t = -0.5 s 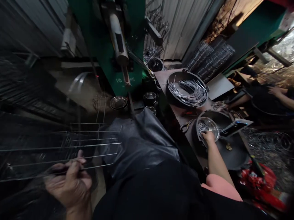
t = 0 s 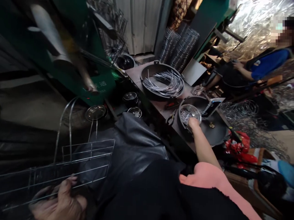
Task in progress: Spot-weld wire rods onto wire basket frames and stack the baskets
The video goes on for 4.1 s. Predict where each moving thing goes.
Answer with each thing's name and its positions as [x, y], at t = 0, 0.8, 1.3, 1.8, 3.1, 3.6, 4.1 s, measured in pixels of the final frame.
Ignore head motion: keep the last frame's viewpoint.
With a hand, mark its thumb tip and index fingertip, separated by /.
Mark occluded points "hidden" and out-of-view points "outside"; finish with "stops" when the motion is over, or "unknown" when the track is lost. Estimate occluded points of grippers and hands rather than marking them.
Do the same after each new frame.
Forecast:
wire basket frame: [54, 169] [91, 140] [88, 131] [86, 125] [83, 116] [83, 116] [75, 116]
short wire rod: hidden [116, 110] [105, 103] [99, 97] [95, 85] hidden hidden
right hand: [191, 122]/[190, 122] [118, 107]/[123, 112] [101, 99]/[106, 105] [96, 94]/[101, 99] [95, 85]/[98, 89] [98, 88]/[98, 87] [93, 86]/[93, 86]

